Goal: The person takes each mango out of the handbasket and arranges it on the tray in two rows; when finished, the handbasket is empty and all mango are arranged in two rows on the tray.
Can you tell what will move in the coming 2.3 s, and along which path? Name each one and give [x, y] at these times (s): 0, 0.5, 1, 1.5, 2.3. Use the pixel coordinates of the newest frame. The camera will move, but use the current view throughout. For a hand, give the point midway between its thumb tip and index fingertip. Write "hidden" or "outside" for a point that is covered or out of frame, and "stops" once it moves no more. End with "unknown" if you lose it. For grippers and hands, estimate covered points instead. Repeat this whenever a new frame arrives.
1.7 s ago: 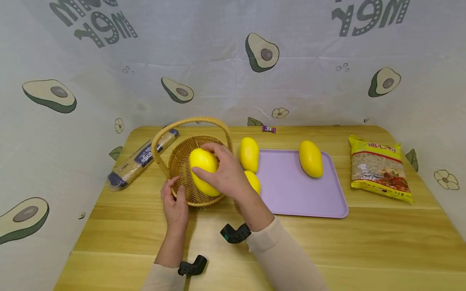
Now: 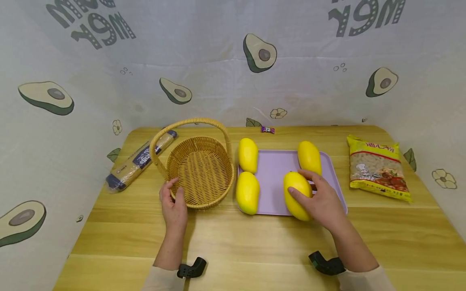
yellow mango: [298, 196] [310, 194] [312, 195] stops
right hand: [302, 180] [317, 179] [319, 180] [321, 179] [327, 178]

